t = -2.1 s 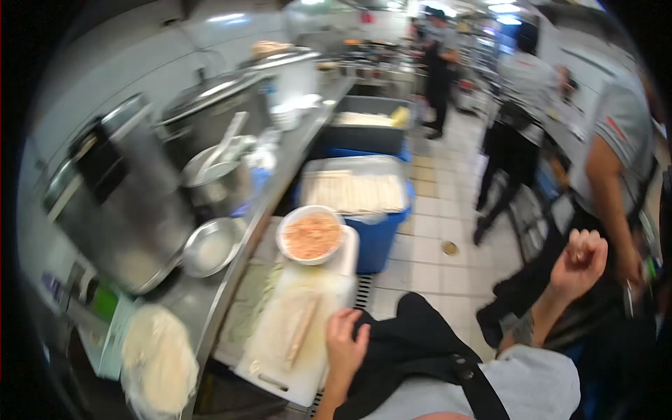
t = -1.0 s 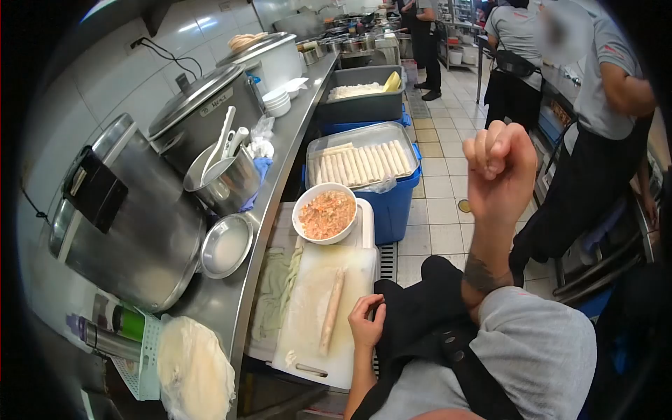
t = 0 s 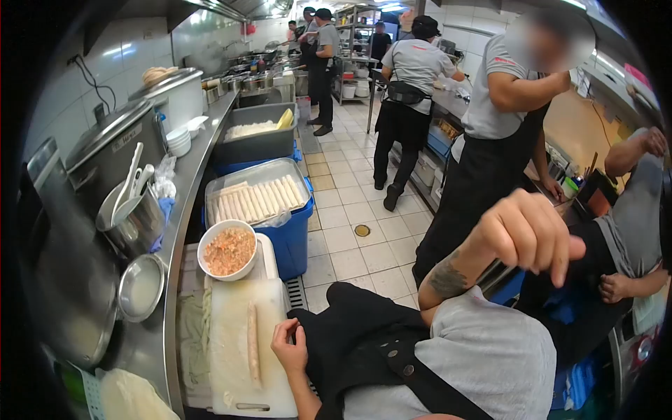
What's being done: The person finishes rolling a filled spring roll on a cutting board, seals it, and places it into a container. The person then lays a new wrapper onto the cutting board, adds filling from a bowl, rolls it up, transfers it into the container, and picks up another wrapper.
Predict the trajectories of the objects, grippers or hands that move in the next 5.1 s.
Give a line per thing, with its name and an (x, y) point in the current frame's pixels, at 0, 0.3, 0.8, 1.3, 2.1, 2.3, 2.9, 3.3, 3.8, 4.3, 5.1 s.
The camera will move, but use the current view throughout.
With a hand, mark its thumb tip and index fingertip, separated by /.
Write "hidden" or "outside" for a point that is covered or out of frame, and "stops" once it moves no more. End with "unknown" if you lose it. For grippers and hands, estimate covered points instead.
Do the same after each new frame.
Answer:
left hand: (297, 328)/(295, 321) (296, 326)/(293, 319) (295, 326)/(293, 318) (294, 326)/(293, 318) (295, 326)/(291, 318) (300, 329)/(294, 322) (269, 354)/(251, 351) stops
right hand: (590, 240)/(560, 278) (576, 228)/(536, 287) (520, 194)/(503, 259) (490, 198)/(483, 239) (379, 267)/(370, 277) (417, 210)/(403, 227) (338, 294)/(325, 293) (353, 294)/(338, 297) (386, 302)/(365, 315) (341, 278)/(334, 287) (356, 269)/(350, 276)

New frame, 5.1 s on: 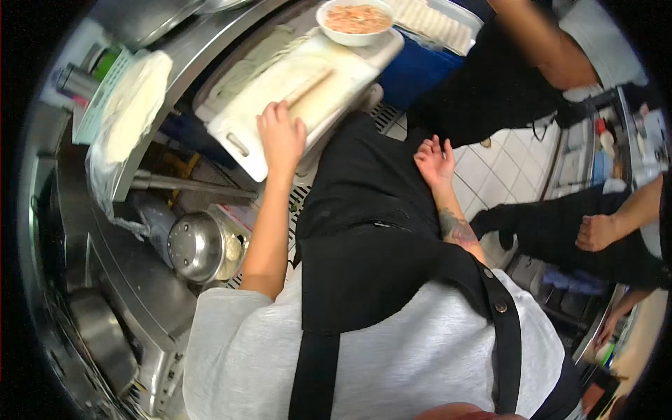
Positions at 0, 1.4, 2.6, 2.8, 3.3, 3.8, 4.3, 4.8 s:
left hand: (297, 120)/(283, 102) (299, 123)/(287, 104) (298, 122)/(284, 103) (298, 121)/(284, 102) (299, 122)/(285, 102) (297, 116)/(288, 99) (300, 116)/(287, 91) (308, 140)/(294, 114)
right hand: (448, 139)/(436, 137) (478, 240)/(468, 239) (421, 233)/(407, 232) (416, 236)/(403, 233) (410, 236)/(395, 231) (408, 236)/(399, 230) (409, 351)/(458, 364) unknown

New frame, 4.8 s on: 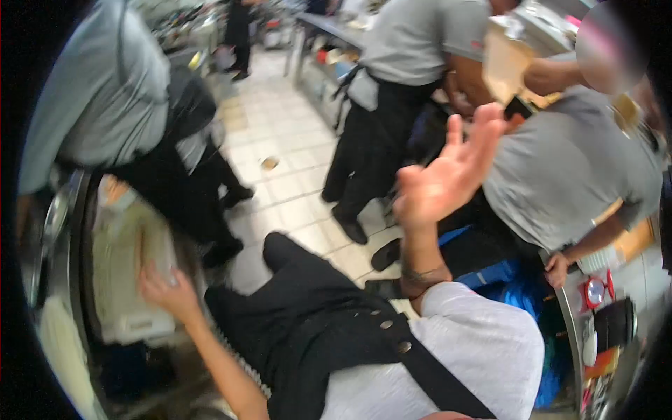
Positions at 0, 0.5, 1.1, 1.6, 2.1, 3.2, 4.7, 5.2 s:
left hand: (168, 269)/(147, 261) (191, 276)/(170, 269) (254, 278)/(237, 265) (258, 296)/(246, 285) (263, 294)/(252, 283) (265, 290)/(255, 280) stops
right hand: (403, 170)/(502, 120) (357, 165)/(412, 120) (335, 174)/(352, 141) (301, 216)/(288, 228) (300, 219)/(291, 228) (288, 245)/(278, 259) (332, 261)/(336, 261) (334, 258)/(335, 256)

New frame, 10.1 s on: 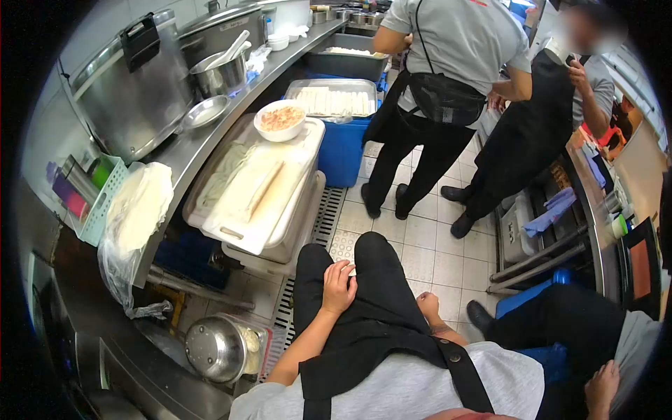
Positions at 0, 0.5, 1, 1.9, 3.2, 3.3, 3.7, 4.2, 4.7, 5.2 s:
left hand: (353, 278)/(353, 266) (353, 278)/(352, 265) (353, 278)/(352, 265) (355, 278)/(355, 265) (349, 277)/(348, 265) (349, 277)/(347, 265) (334, 260)/(327, 247) (283, 223)/(275, 209) (290, 234)/(279, 215) (283, 228)/(273, 209)
right hand: (420, 296)/(420, 297) (420, 297)/(420, 298) (419, 297)/(419, 298) (421, 294)/(421, 294) (370, 203)/(370, 205) (370, 206)/(369, 209) (369, 236)/(357, 239) (368, 241)/(354, 241) (366, 242)/(352, 241) (381, 201)/(368, 199)

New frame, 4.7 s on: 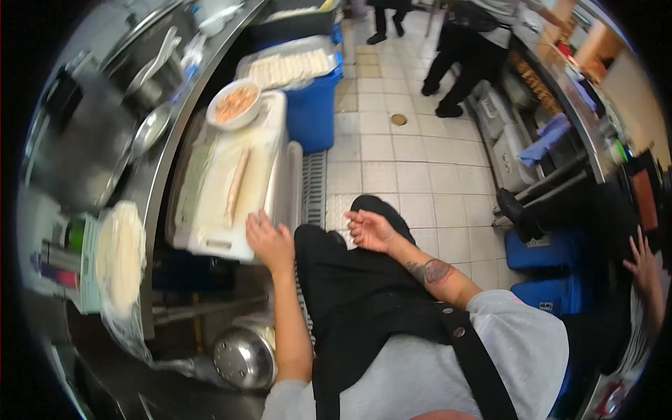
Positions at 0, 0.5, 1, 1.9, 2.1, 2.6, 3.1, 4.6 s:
filled spring roll: (236, 186) (236, 186) (236, 186) (236, 192) (237, 191) (236, 184) (231, 185) (223, 185)
left hand: (278, 226)/(260, 211) (269, 223)/(251, 207) (268, 222)/(251, 208) (231, 197)/(228, 197) (232, 200)/(228, 201) (229, 203)/(221, 200) (219, 204)/(217, 202) (217, 207)/(210, 203)
right hand: (361, 211)/(346, 214) (366, 162)/(352, 163) (315, 106)/(309, 107) (238, 186)/(228, 187) (240, 178)/(230, 179) (244, 157)/(235, 158) (233, 156)/(231, 158) (229, 158)/(224, 158)

